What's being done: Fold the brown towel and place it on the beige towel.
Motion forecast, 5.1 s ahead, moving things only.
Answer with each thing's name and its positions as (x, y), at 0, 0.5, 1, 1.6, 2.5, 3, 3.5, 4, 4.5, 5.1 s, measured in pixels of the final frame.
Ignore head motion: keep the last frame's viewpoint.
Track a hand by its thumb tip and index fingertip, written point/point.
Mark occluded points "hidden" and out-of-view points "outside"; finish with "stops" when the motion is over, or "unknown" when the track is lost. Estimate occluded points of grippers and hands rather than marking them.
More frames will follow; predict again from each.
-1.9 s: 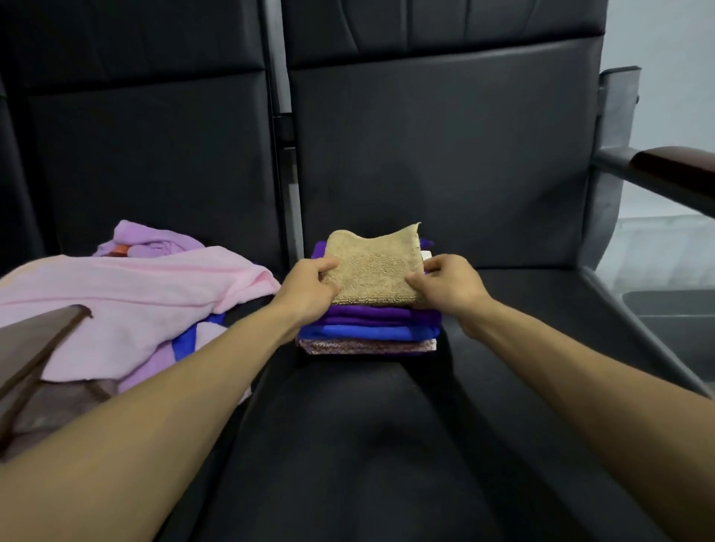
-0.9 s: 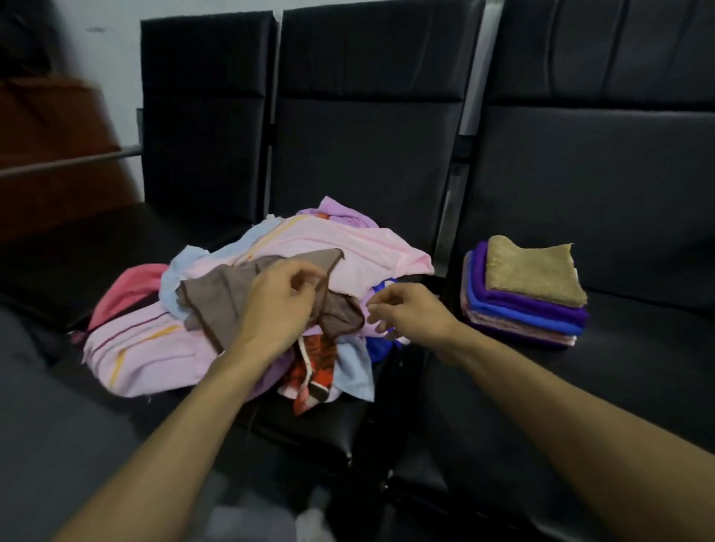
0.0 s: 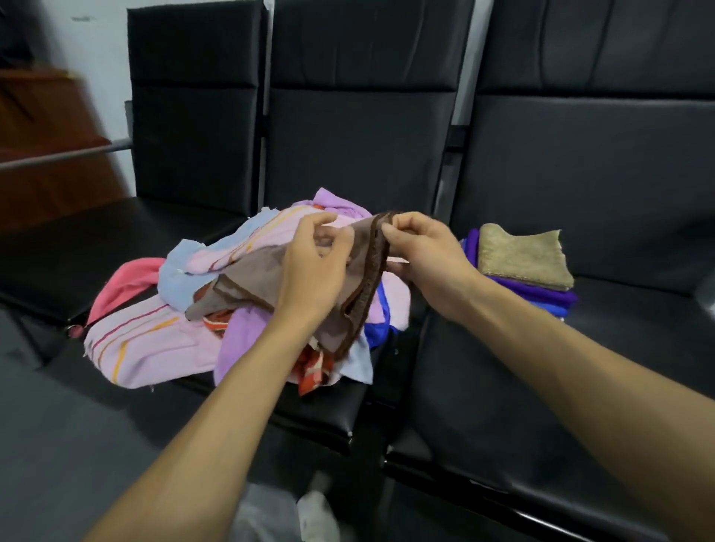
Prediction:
small brown towel: (341, 285) (535, 351) (527, 400) (502, 382) (487, 375) (517, 329) (535, 274) (535, 420) (529, 418) (520, 419)
left hand: (347, 227)/(341, 216) (593, 273)/(601, 288) (660, 332)/(602, 266) (488, 309)/(490, 309) (456, 322)/(458, 316) (480, 248)/(482, 250) (513, 187)/(521, 190) (497, 379)/(506, 387) (498, 340)/(496, 344) (488, 341)/(480, 336)
right hand: (381, 229)/(384, 234) (614, 276)/(608, 271) (659, 344)/(636, 337) (663, 380)/(666, 374) (638, 371)/(653, 379) outside outside outside (694, 401)/(697, 409) (676, 402)/(674, 404)

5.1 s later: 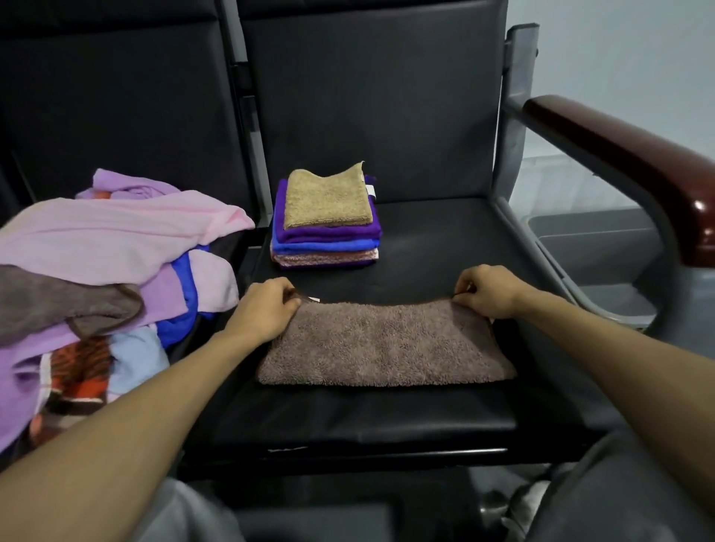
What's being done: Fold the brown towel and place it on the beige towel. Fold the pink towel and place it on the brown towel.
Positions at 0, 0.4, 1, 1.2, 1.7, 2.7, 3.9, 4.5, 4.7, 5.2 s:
small brown towel: (387, 344) (389, 342) (367, 346) (394, 345) (412, 355) (339, 253) (329, 191) stops
pink striped towel: (117, 235) (117, 235) (117, 235) (117, 235) (117, 235) (117, 235) (117, 235) (117, 235) (117, 235) (99, 234)
left hand: (297, 295)/(293, 292) (303, 337)/(270, 343) (312, 269)/(315, 272) (382, 277)/(377, 286) (423, 301)/(421, 314) (318, 260)/(333, 273) (300, 201)/(293, 180) (85, 297)/(103, 275) (43, 304)/(65, 286) (8, 314)/(25, 291)
right hand: (455, 297)/(457, 298) (456, 315)/(487, 318) (442, 329)/(438, 334) (447, 330)/(437, 333) (447, 316)/(430, 336) (360, 204)/(346, 209) (365, 194)/(368, 175) (202, 287)/(200, 276) (138, 279)/(145, 267) (121, 266)/(125, 272)

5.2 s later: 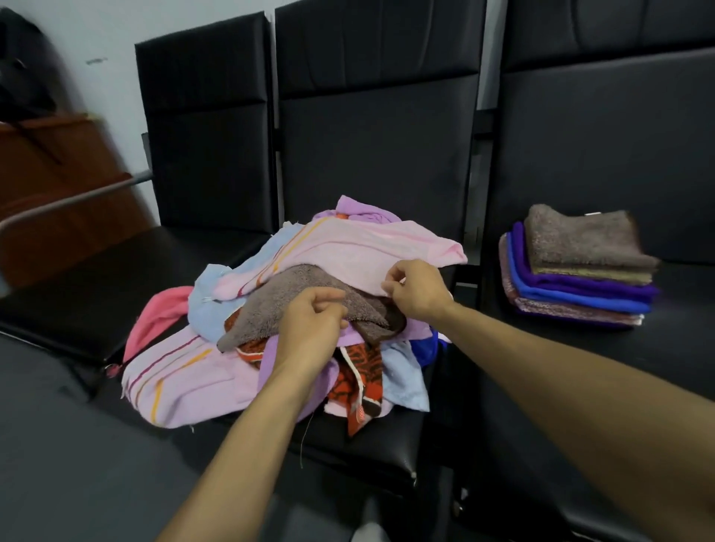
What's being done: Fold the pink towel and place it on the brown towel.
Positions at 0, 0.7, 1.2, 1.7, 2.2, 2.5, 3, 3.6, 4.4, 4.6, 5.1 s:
pink striped towel: (357, 251) (447, 252) (440, 250) (481, 314) (627, 392) (666, 407) outside outside outside outside outside
fluffy brown towel: (285, 300) (308, 302) (309, 309) (298, 301) (360, 295) stops
left hand: (332, 310)/(346, 293) (437, 267)/(393, 250) (423, 298)/(419, 296) (355, 308)/(366, 300) (546, 337)/(552, 312) (612, 389)/(581, 358) (663, 399)/(672, 394) (652, 302)/(652, 294) (707, 417)/(671, 427) (689, 384)/(665, 402) (648, 336)/(654, 358)
right hand: (386, 283)/(387, 289) (483, 200)/(481, 206) (501, 207)/(496, 215) (520, 290)/(533, 291) outside outside outside outside outside outside outside

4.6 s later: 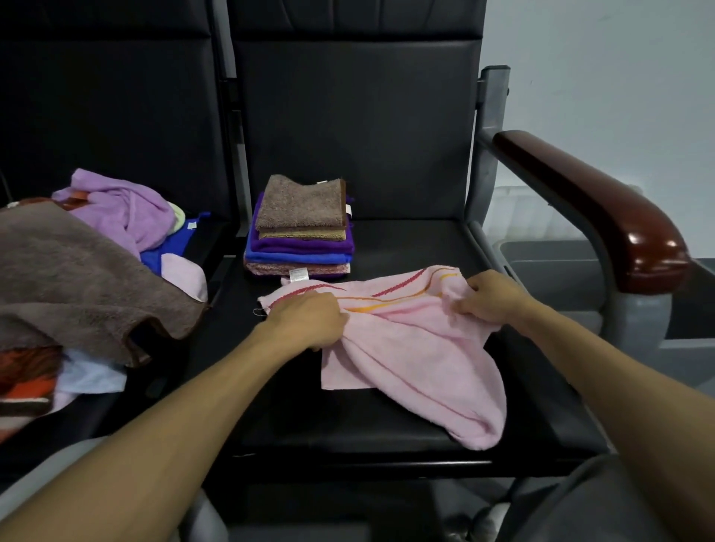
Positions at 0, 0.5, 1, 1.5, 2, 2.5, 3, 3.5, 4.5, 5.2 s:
pink striped towel: (411, 346) (388, 341) (386, 343) (384, 330) (368, 322) (329, 257) (312, 168) (318, 237) (304, 246) (291, 223)
left hand: (344, 312)/(329, 330) (308, 281)/(317, 298) (344, 343)/(317, 345) (315, 293)/(312, 303) (309, 267)/(312, 238) (219, 138)/(234, 107) outside outside outside outside
right hand: (451, 303)/(472, 307) (432, 259)/(428, 262) (422, 322)/(428, 306) (450, 240)/(444, 250) (445, 243)/(446, 253) (426, 160)/(427, 152) outside outside outside outside

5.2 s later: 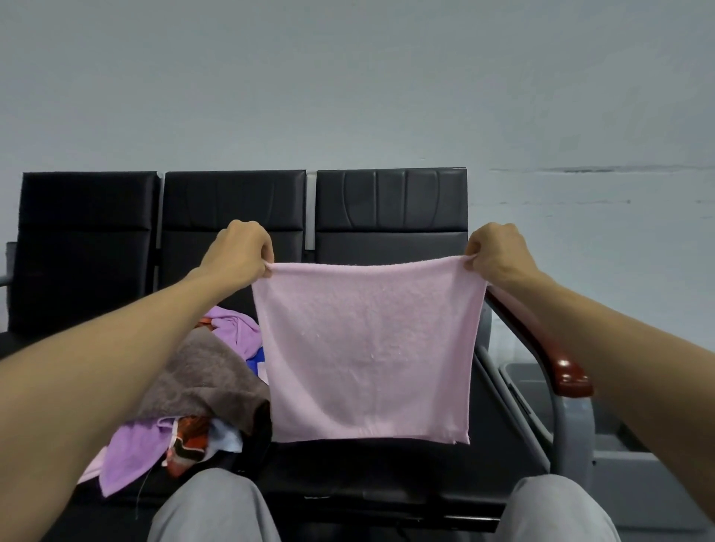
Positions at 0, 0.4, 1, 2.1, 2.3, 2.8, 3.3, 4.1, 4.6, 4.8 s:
pink striped towel: (369, 349) (364, 366) (370, 355) (370, 410) (370, 412) (370, 418) (378, 427) (426, 427) (428, 425) (422, 423)
left hand: (266, 265)/(268, 262) (256, 275)/(264, 282) (261, 265)/(268, 259) (295, 394)/(301, 393) (290, 413)/(297, 416) (306, 411)/(293, 405) (318, 428)/(305, 414) (423, 371)/(422, 397) (412, 409)/(427, 406) (384, 418)/(403, 420)
right hand: (481, 260)/(468, 258) (468, 270)/(468, 274) (473, 282)/(482, 275) (446, 388)/(442, 387) (453, 406)/(449, 403) (438, 417)/(449, 412) (444, 437)/(450, 432) (451, 413)/(445, 417) (444, 384)/(445, 409) (426, 390)/(448, 405)

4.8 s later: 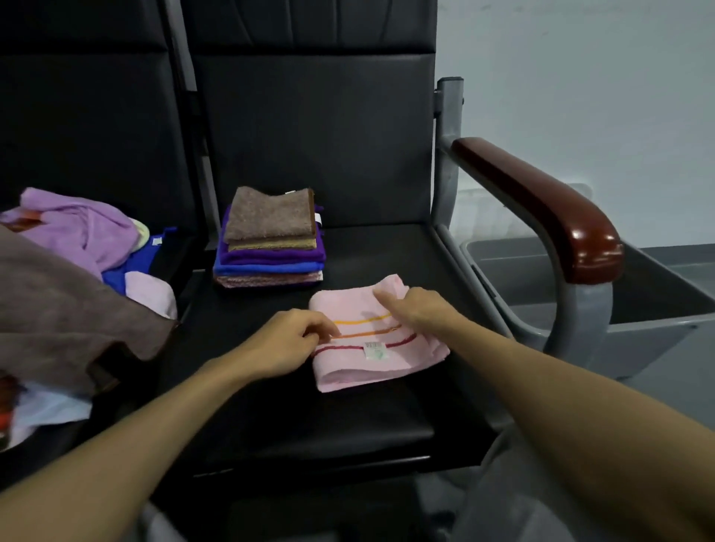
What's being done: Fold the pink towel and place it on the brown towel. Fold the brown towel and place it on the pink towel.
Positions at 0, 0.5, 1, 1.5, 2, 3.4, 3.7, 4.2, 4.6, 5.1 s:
pink striped towel: (371, 335) (322, 311) (294, 267) (274, 192) (268, 211) (265, 205) stops
fluffy brown towel: (61, 313) (61, 313) (61, 313) (61, 313) (61, 313) (242, 292) (288, 329) (313, 362) (294, 350) (288, 262)
left hand: (317, 335)/(344, 334) (260, 286)/(274, 283) (259, 277)/(262, 267) (232, 186)/(230, 180) (235, 218)/(228, 206) (213, 275)/(193, 250) (263, 279)/(277, 271) (275, 338)/(282, 327) (207, 320)/(212, 318) (158, 216)/(162, 212)
right hand: (376, 288)/(405, 302) (323, 246)/(331, 248) (324, 223)/(314, 224) (307, 187)/(298, 175) (309, 219)/(318, 202) (228, 237)/(198, 244) (299, 268)/(283, 277) (361, 336)/(377, 332) (383, 305)/(397, 315) (388, 182)/(376, 187)

